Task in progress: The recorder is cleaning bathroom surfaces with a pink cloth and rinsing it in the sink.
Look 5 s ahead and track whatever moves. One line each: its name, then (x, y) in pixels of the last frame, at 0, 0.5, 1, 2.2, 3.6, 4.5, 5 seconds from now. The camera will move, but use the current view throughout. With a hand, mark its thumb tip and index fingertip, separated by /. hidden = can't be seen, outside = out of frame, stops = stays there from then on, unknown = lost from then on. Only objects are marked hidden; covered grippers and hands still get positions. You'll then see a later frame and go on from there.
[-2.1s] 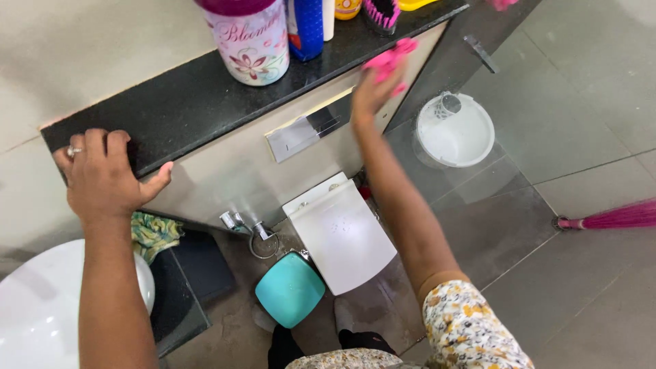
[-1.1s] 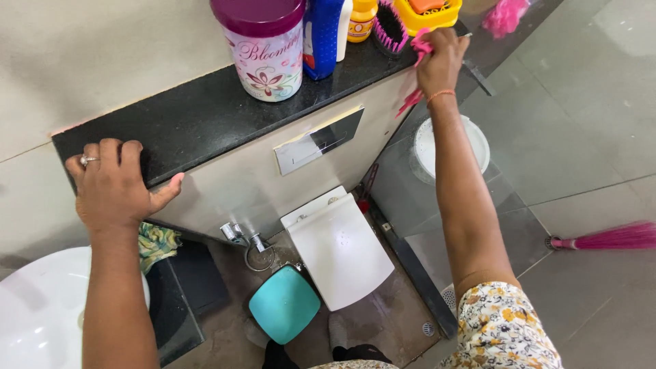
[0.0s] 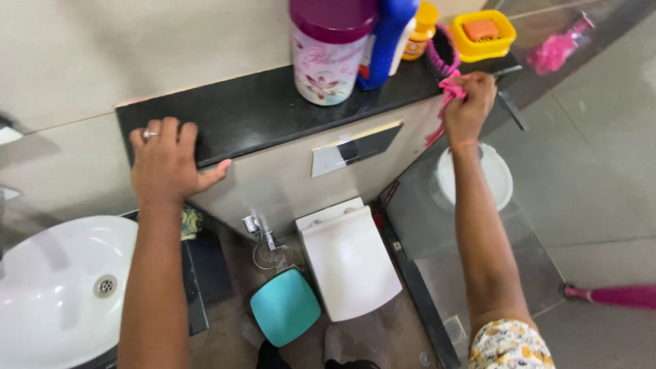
pink cleaning cloth: (451, 89) (323, 119) (273, 107) (140, 198) (94, 357) (56, 324) (69, 277)
left hand: (227, 165)/(189, 135) (221, 168)/(181, 138) (213, 172)/(183, 153) (156, 348)/(162, 343) (81, 356)/(109, 341) outside (79, 305)/(78, 273)
right hand: (459, 90)/(456, 84) (317, 132)/(320, 113) (249, 106)/(246, 92) (153, 209)/(124, 202) (86, 347)/(85, 333) (59, 309)/(64, 298) (44, 264)/(39, 266)

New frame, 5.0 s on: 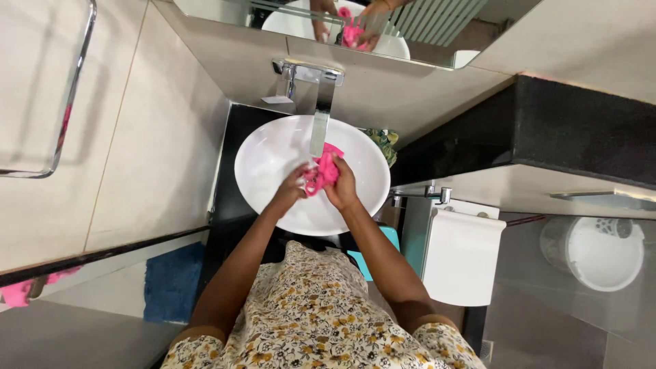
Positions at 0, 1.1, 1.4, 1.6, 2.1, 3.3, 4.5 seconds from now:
pink cleaning cloth: (323, 170) (290, 159) (284, 161) (282, 158) (301, 167) (314, 177) (277, 180)
left hand: (306, 194)/(307, 164) (294, 144)/(295, 142) (284, 148)/(286, 152) (285, 149)/(287, 151) (300, 168)/(296, 164) (258, 162)/(258, 158) (276, 163)/(279, 171)
right hand: (335, 154)/(324, 151) (317, 168)/(315, 165) (305, 165)/(298, 168) (299, 164)/(286, 167) (302, 165)/(289, 161) (316, 160)/(312, 163) (317, 171)/(312, 180)

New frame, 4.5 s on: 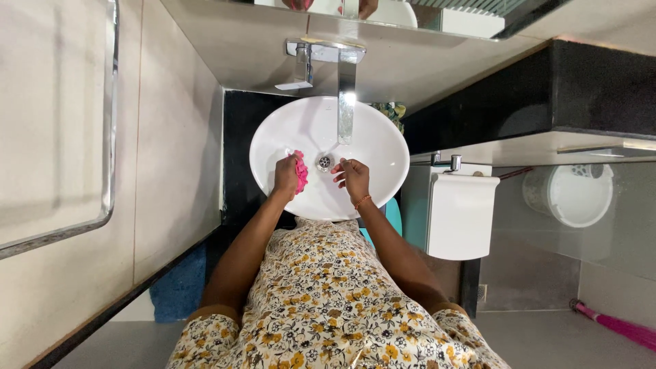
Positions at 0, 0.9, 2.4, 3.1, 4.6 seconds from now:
pink cleaning cloth: (299, 172) (288, 159) (253, 160) (245, 160) (258, 157)
left hand: (296, 155)/(301, 163) (285, 156)/(282, 146) (264, 157)/(240, 137) (258, 161)/(241, 144) (261, 152)/(243, 140)
right hand: (342, 159)/(337, 169) (298, 173)/(293, 156) (302, 180)/(299, 174) (331, 171)/(329, 169) (334, 160)/(329, 158)

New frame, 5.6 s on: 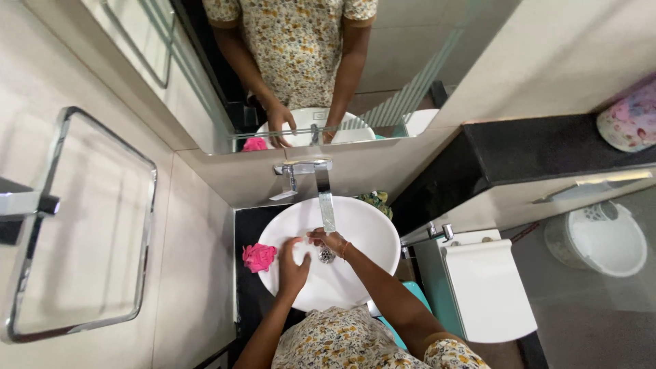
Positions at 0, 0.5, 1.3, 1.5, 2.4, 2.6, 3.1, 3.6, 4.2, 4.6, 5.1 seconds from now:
left hand: (311, 254)/(299, 238) (323, 211)/(329, 210) (328, 214)/(336, 216) (323, 221)/(333, 223) (296, 233)/(329, 228) (296, 237)/(325, 230) (327, 242)/(332, 233) (315, 246)/(324, 233) (280, 205)/(285, 192) (286, 210)/(275, 193) (333, 272)/(333, 256)
right hand: (308, 231)/(313, 238) (320, 229)/(323, 224) (337, 220)/(325, 224) (329, 232)/(326, 227) (342, 218)/(326, 219) (331, 237)/(325, 233) (335, 229)/(332, 235) (327, 233)/(326, 235) (341, 239)/(337, 240) (355, 246)/(353, 246) (375, 254)/(370, 251)

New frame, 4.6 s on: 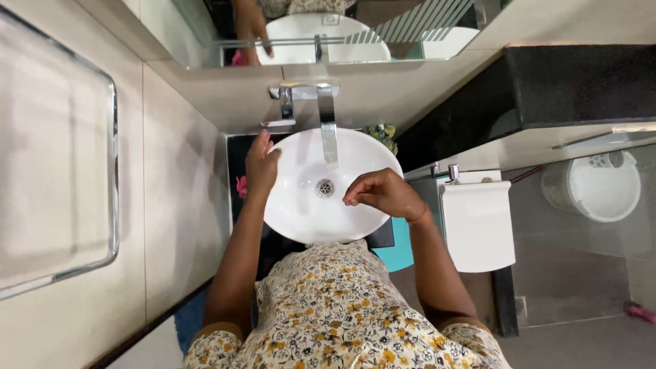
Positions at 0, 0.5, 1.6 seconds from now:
left hand: (276, 150)/(264, 129) (325, 222)/(326, 206) (307, 222)/(300, 221)
right hand: (352, 202)/(350, 202) (372, 209)/(367, 206) (377, 204)/(383, 206)

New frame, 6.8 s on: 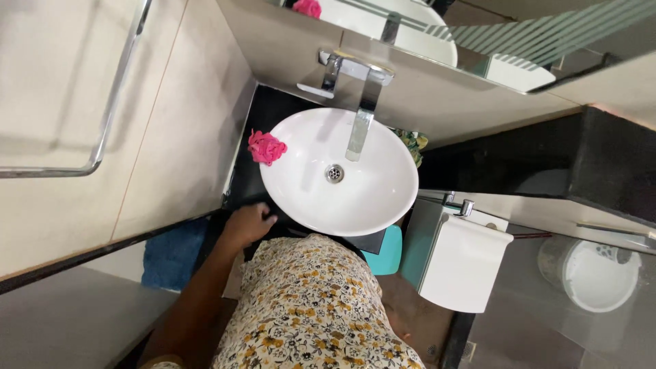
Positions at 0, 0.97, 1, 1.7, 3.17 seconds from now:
pink cleaning cloth: (266, 148) (266, 148) (266, 148) (273, 136) (280, 140)
left hand: (275, 221)/(265, 214) (251, 187)/(248, 200) (250, 187)/(249, 198) (273, 143)/(258, 120) (275, 143)/(273, 131)
right hand: (373, 323)/(372, 318) (316, 217)/(316, 209) (318, 218)/(318, 208) (330, 213)/(330, 204) (346, 277)/(349, 272)

